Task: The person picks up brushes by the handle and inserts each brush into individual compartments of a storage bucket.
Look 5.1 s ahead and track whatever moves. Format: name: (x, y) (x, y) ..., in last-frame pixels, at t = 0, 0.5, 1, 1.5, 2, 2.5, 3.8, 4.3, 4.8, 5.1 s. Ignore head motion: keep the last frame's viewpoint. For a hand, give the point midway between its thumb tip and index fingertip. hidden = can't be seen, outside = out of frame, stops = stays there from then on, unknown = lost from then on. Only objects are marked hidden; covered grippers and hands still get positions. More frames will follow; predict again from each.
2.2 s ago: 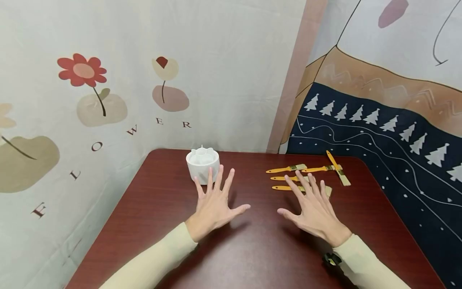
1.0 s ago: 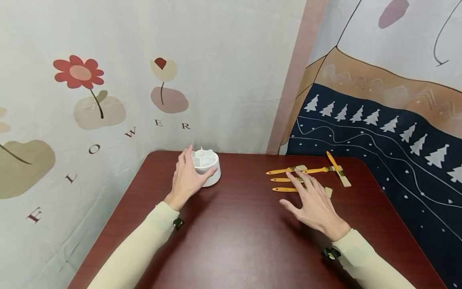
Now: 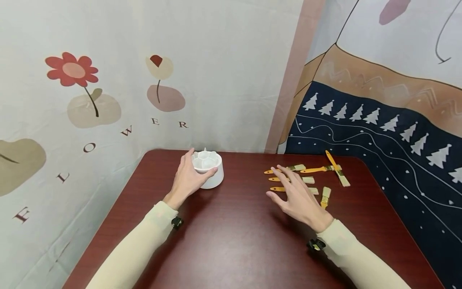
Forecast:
white round compartment bucket: (207, 169) (217, 174) (225, 177) (235, 181) (242, 185) stops
left hand: (198, 159) (207, 163) (217, 167) (226, 172) (234, 177) stops
right hand: (263, 182) (250, 179) (241, 180) (241, 183) (249, 190) (252, 190) (302, 168) (319, 163) (330, 164) (333, 167)

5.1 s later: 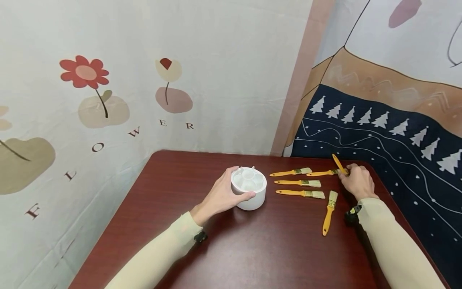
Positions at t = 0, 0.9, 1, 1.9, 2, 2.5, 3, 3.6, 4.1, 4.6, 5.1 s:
yellow-handled paintbrush: (342, 169) (343, 170) (343, 169) (339, 168) (336, 166) (327, 165) (320, 165) (314, 165) (304, 166) (294, 166) (274, 165)
right hand: (339, 171) (342, 177) (343, 176) (335, 170) (333, 169) (325, 165) (316, 166) (307, 164) (300, 163) (288, 165) (267, 167)

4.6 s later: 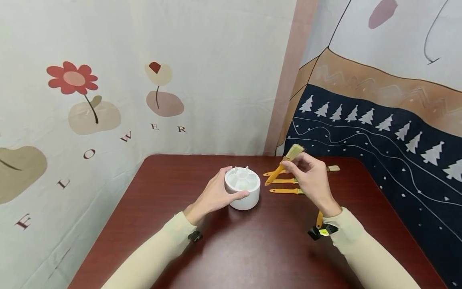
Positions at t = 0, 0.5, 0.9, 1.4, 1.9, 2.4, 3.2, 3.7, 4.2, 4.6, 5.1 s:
yellow-handled paintbrush: (284, 164) (264, 163) (255, 167) (249, 174) (244, 180) (238, 184) (235, 183) stops
right hand: (280, 164) (258, 166) (249, 168) (243, 177) (239, 184) (235, 188) (247, 186) (264, 184) (279, 181) (289, 183) (291, 188)

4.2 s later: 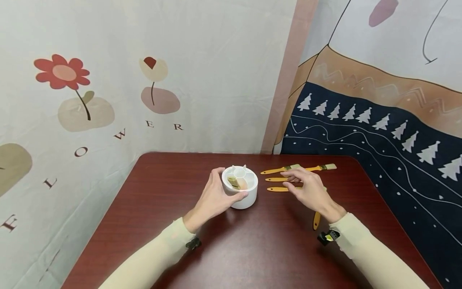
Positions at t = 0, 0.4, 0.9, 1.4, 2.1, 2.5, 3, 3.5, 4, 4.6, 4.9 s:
yellow-handled paintbrush: (286, 189) (286, 189) (286, 189) (292, 189) (292, 189) (292, 189) (291, 189) (290, 187) (290, 182) (291, 176) (289, 172)
right hand: (277, 180) (288, 182) (289, 187) (291, 189) (291, 190) (291, 190) (291, 191) (288, 189) (286, 183) (287, 175) (284, 172)

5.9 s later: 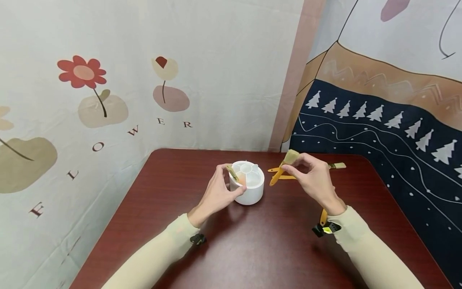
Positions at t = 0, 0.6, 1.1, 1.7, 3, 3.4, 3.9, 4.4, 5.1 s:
yellow-handled paintbrush: (284, 166) (277, 168) (269, 166) (257, 169) (248, 180) (247, 182) (244, 183) (244, 182) (239, 181)
right hand: (281, 166) (274, 168) (266, 168) (254, 170) (245, 182) (243, 185) (240, 187) (241, 187) (257, 185)

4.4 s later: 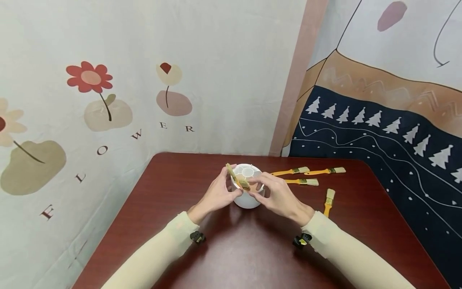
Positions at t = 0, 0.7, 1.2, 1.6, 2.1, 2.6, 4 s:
right hand: (242, 189) (258, 187) (271, 184) (285, 183) (301, 184) (315, 188) (322, 203)

